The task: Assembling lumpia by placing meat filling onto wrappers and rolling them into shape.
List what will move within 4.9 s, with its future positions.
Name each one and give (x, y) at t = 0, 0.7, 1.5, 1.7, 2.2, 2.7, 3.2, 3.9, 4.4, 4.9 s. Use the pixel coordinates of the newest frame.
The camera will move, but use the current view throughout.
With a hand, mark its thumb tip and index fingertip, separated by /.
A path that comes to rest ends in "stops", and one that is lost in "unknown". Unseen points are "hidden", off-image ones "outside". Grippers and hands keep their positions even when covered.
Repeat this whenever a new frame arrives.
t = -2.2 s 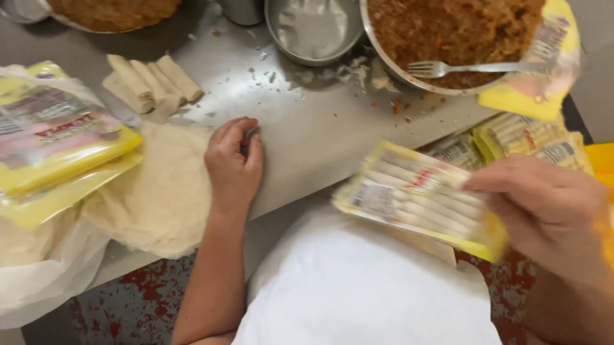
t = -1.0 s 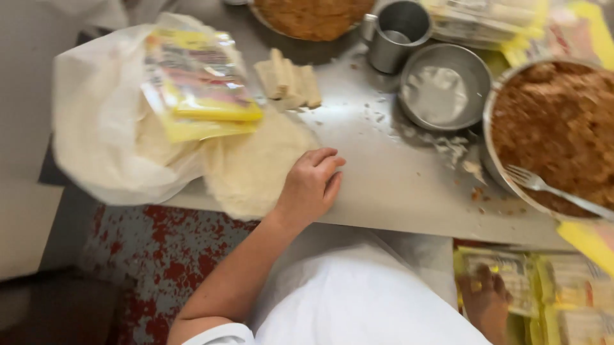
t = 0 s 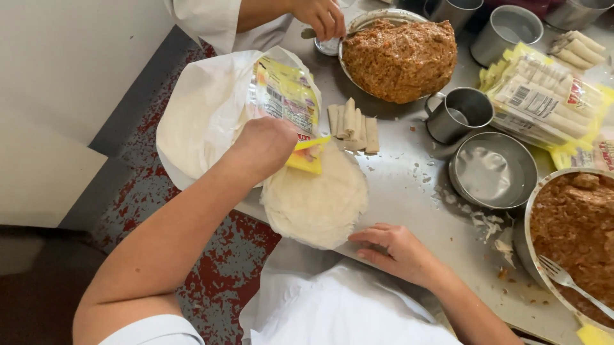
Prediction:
clear and yellow lumpia bag: (286, 107) (355, 203) (401, 222) (396, 229) (393, 228) (392, 226) (384, 224) (366, 209) (440, 242) (436, 277)
left hand: (275, 143)/(281, 147) (412, 240)/(397, 239) (432, 237)/(425, 233) (488, 196)/(497, 170) (314, 140)/(302, 147) (273, 146)/(236, 111) (296, 216)/(307, 194) (402, 241)/(394, 239) (437, 239)/(448, 225) (433, 234)/(427, 237)
right hand: (358, 253)/(350, 241) (410, 227)/(415, 222) (437, 249)/(450, 244) (430, 247)/(444, 243) (432, 249)/(442, 250) (432, 244)/(442, 246) (413, 245)/(439, 230) (410, 253)/(400, 242) (423, 243)/(413, 211) (423, 243)/(412, 236)

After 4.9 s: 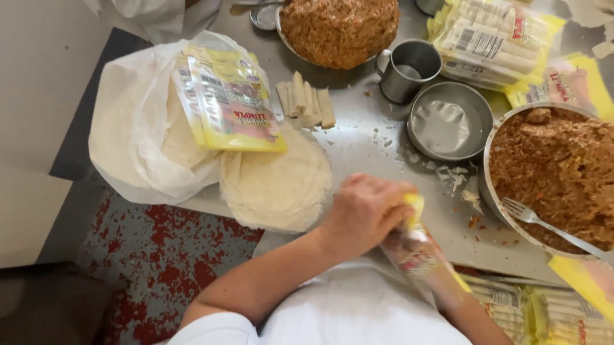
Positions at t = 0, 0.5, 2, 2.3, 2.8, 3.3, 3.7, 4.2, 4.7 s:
clear and yellow lumpia bag: (413, 244) (372, 202) stops
bunch of rolled lumpia: (305, 102) (296, 99) (322, 97) (334, 100) (336, 103) (340, 100) (339, 101) (277, 85) (313, 97)
left hand: (398, 204)/(394, 208) (341, 111)/(323, 102) (333, 102)/(329, 96) (334, 103)/(336, 97) (345, 111)/(343, 101) (346, 111)/(341, 98) (352, 111)/(346, 103) (303, 89)/(295, 83) (333, 108)/(326, 104)
right hand: (398, 213)/(386, 208) (464, 267)/(456, 254) (352, 109)/(366, 101) (349, 112)/(360, 101) (342, 117)/(352, 103) (350, 115)/(362, 94) (338, 124)/(356, 96) (330, 105)/(330, 94) (333, 100)/(342, 89)

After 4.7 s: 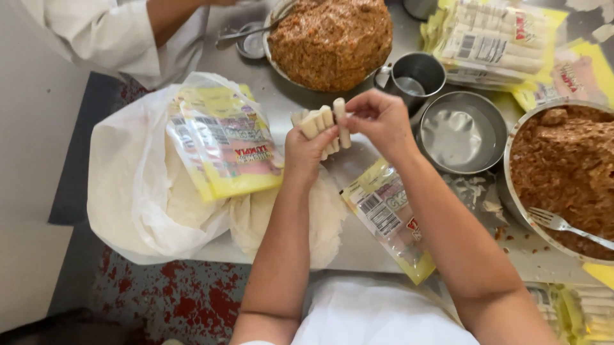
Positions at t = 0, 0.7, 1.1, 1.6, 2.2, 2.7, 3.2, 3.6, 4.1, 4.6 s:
bunch of rolled lumpia: (323, 127) (281, 110) (284, 110) (329, 125) (325, 124) (267, 114) (302, 117) (332, 124) (340, 130) (433, 164)
left hand: (340, 126)/(331, 122) (300, 112)/(283, 106) (301, 112)/(283, 104) (345, 125)/(332, 117) (343, 127)/(330, 118) (284, 113)/(264, 106) (317, 123)/(302, 114) (342, 127)/(328, 119) (356, 131)/(345, 122) (435, 191)/(417, 152)
right hand: (339, 119)/(347, 105) (322, 112)/(323, 104) (319, 119)/(319, 109) (349, 124)/(353, 108) (347, 122)/(343, 105) (347, 116)/(343, 110) (332, 110)/(340, 99) (357, 131)/(363, 103) (357, 136)/(368, 114) (423, 193)/(468, 150)

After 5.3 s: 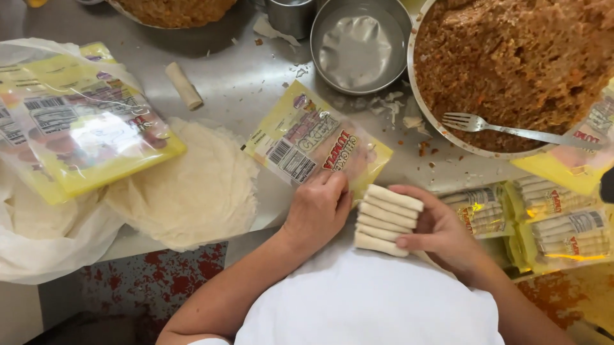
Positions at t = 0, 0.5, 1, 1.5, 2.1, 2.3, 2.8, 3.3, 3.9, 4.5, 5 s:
clear and yellow lumpia bag: (317, 144) (317, 144) (320, 173) (284, 184) (268, 109) (314, 68) (248, 165) (296, 88) (343, 151) (331, 179) (342, 171)
bunch of rolled lumpia: (387, 220) (386, 191) (378, 201) (369, 187) (355, 166) (349, 151) (329, 125) (308, 99) (327, 128) (316, 163) (326, 151)
left hand: (348, 195)/(340, 196) (347, 208)/(337, 210) (333, 167)/(336, 154) (372, 180)/(364, 185) (328, 179)/(333, 173) (293, 175)/(274, 157) (342, 178)/(339, 162) (346, 208)/(327, 187) (300, 191)/(274, 149) (282, 138)/(261, 112) unknown
right hand: (396, 249)/(401, 186) (393, 209)/(403, 163) (386, 224)/(397, 168) (367, 234)/(367, 182) (337, 214)/(345, 155) (345, 192)/(375, 115) (333, 208)/(337, 205) (294, 154)/(303, 116) (336, 176)/(331, 159) (347, 219)/(339, 212) (333, 200)/(317, 189)

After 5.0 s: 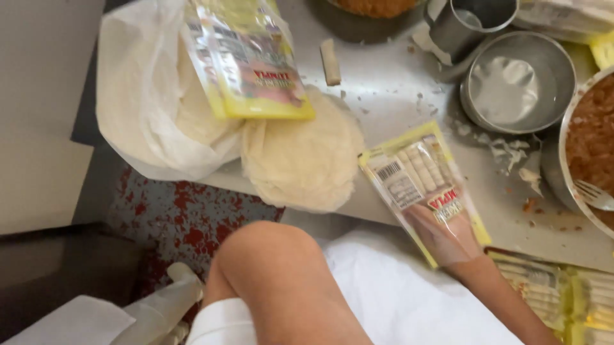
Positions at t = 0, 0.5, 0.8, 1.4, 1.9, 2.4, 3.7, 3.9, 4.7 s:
clear and yellow lumpia bag: (424, 194) (405, 136) (297, 38) (278, 40) stops
bunch of rolled lumpia: (414, 170) (388, 117) (280, 20) (265, 19) stops
thin round lumpia wrapper: hidden hidden hidden (305, 156) (305, 155) (248, 146) (424, 182) (419, 180) (426, 187)
right hand: (411, 215)/(400, 200) (390, 166)/(387, 152) (290, 67)/(283, 46) (377, 161)/(367, 156) (379, 189)/(371, 187) (379, 193)/(372, 189) (433, 174)/(443, 140) (417, 180)/(435, 141) (538, 324)/(546, 321)

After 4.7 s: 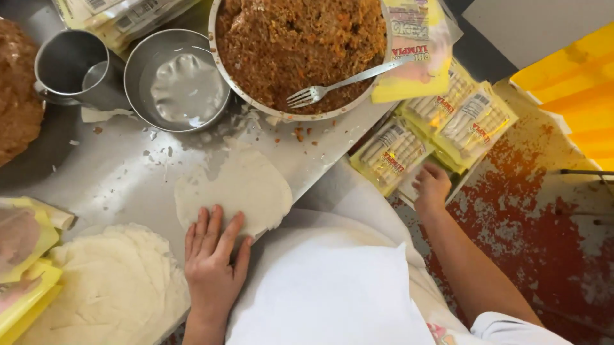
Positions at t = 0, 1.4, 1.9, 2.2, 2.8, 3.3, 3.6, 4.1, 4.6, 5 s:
metal fork: (353, 80) (349, 82) (321, 105) (321, 105) (321, 105) (331, 101) outside outside (356, 45) (353, 36)
left hand: (248, 237)/(241, 218) (240, 240)/(240, 234) (242, 249)/(238, 234) (234, 250)/(229, 237) (151, 295)/(101, 279) (234, 241)/(235, 243) (237, 251)/(241, 235) (243, 242)/(245, 231) (237, 245)/(244, 230) (236, 246)/(244, 230)
right hand: (418, 171)/(421, 162) (385, 74)/(396, 55) (179, 142)/(164, 105) (202, 210)/(180, 192) (259, 152)/(248, 143) (365, 101)/(361, 94) outside (412, 3)/outside (387, 46)/(373, 38) (404, 27)/(378, 30)

